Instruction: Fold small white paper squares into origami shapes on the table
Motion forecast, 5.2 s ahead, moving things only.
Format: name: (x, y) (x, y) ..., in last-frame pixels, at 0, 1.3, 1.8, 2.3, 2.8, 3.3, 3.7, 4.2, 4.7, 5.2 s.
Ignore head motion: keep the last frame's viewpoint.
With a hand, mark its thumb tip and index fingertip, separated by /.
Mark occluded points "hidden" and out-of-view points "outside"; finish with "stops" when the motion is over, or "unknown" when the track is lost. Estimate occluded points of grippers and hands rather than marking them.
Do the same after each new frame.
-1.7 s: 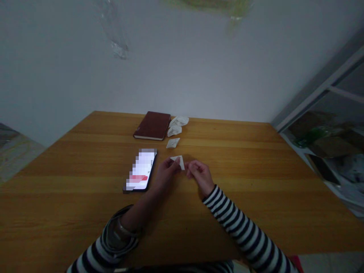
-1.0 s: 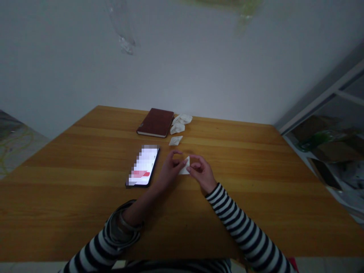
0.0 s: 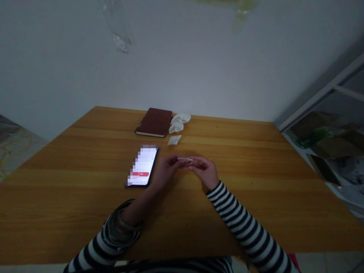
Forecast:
small white folded paper: (185, 159) (193, 159) (193, 160) (192, 159) (192, 165) (193, 167) (192, 168) (189, 163) (188, 166) (189, 161)
left hand: (188, 160)/(187, 161) (188, 158)/(185, 162) (189, 160)/(182, 155) (191, 162)/(191, 165) (191, 163)/(190, 160) (193, 164)/(194, 160) (192, 163)/(194, 162) (186, 161)/(187, 162) (187, 162)/(185, 158) (191, 169)/(190, 158)
right hand: (189, 167)/(189, 160) (194, 160)/(197, 162) (194, 161)/(198, 156) (198, 158)/(193, 153) (194, 161)/(192, 158) (195, 160)/(193, 156) (195, 161)/(192, 156) (185, 169)/(185, 153) (193, 162)/(192, 155) (193, 166)/(192, 156)

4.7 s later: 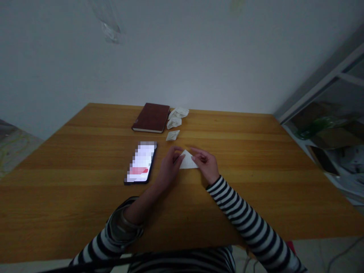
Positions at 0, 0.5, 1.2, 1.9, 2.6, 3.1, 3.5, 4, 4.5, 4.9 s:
small white folded paper: (187, 161) (187, 156) (187, 155) (187, 157) (188, 156) (187, 154) (187, 157) (188, 160) (189, 151) (189, 155)
left hand: (185, 157)/(184, 153) (190, 164)/(188, 153) (188, 158)/(187, 151) (186, 157)/(185, 150) (188, 159)/(187, 153) (181, 153)/(185, 150) (186, 158)/(187, 154) (184, 161)/(187, 163) (185, 155)/(188, 151) (187, 160)/(192, 151)
right hand: (192, 157)/(190, 150) (191, 161)/(190, 151) (190, 162)/(189, 150) (189, 157)/(189, 149) (189, 156)/(190, 149) (192, 159)/(189, 153) (190, 159)/(189, 155) (191, 158)/(188, 160) (192, 155)/(188, 151) (188, 158)/(184, 155)

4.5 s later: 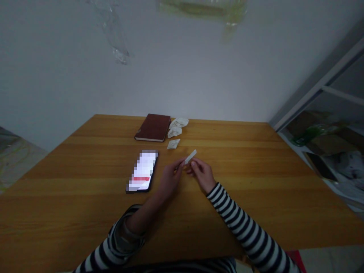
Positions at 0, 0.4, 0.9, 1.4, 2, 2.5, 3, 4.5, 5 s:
small white folded paper: (189, 159) (189, 163) (190, 164) (186, 167) (187, 164) (186, 166) (184, 172) (193, 168) (193, 169)
left hand: (186, 163)/(189, 159) (188, 167)/(192, 159) (189, 168)/(192, 161) (185, 169)/(190, 160) (186, 165)/(188, 158) (184, 163)/(188, 158) (186, 163)/(186, 168) (191, 170)/(188, 168) (193, 171)/(192, 162)
right hand: (192, 162)/(189, 159) (189, 166)/(185, 163) (190, 165)/(185, 165) (187, 168)/(182, 161) (192, 165)/(190, 164) (189, 165)/(191, 163) (189, 168)/(188, 168) (191, 167)/(190, 160) (192, 166)/(188, 162)

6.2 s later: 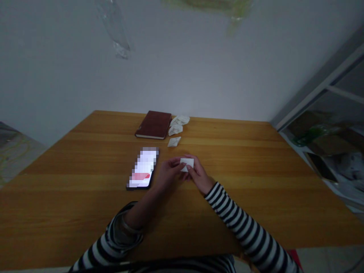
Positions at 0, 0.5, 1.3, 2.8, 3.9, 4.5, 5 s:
small white folded paper: (187, 164) (187, 165) (191, 164) (189, 172) (189, 162) stops
left hand: (188, 165)/(189, 162) (187, 164)/(188, 164) (193, 168)/(195, 167) (190, 163)/(189, 166) (190, 168)/(190, 157) stops
right hand: (187, 165)/(185, 157) (188, 165)/(186, 157) (192, 162)/(187, 159) (190, 163)/(189, 155) (191, 167)/(191, 159) (197, 160)/(196, 157) (196, 160)/(195, 157)

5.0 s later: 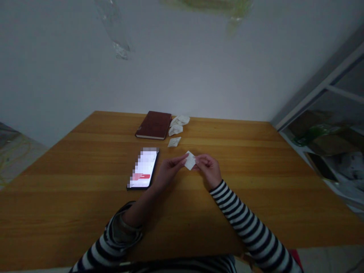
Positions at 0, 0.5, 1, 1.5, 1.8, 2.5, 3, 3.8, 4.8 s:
left hand: (188, 163)/(189, 155) (188, 165)/(189, 164) (190, 167)/(190, 161) (189, 164)/(187, 164) (188, 162)/(187, 163) (183, 159)/(180, 158) (183, 160)/(180, 158) (184, 158)/(179, 154) (189, 162)/(189, 162)
right hand: (196, 161)/(195, 158) (192, 167)/(191, 163) (194, 165)/(193, 162) (195, 163)/(197, 165) (194, 161)/(196, 165) (194, 161)/(195, 160) (192, 163)/(195, 163) (194, 161)/(200, 159) (194, 160)/(191, 164)

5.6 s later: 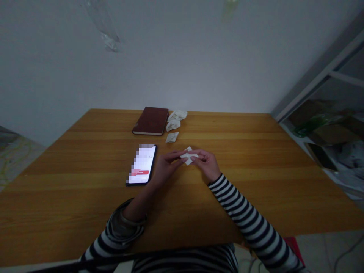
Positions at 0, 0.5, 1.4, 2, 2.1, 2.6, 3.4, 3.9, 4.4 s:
left hand: (188, 159)/(188, 151) (183, 158)/(182, 152) (187, 162)/(189, 160) (191, 161)/(189, 166) (190, 158)/(189, 165) (191, 158)/(194, 163) (186, 162)/(189, 165) (187, 158)/(186, 156) (185, 157)/(185, 160)
right hand: (191, 158)/(188, 153) (190, 159)/(189, 155) (193, 158)/(190, 160) (191, 156)/(192, 160) (190, 156)/(190, 160) (192, 154)/(191, 155) (187, 162)/(182, 153) (188, 159)/(188, 159) (187, 163)/(186, 158)

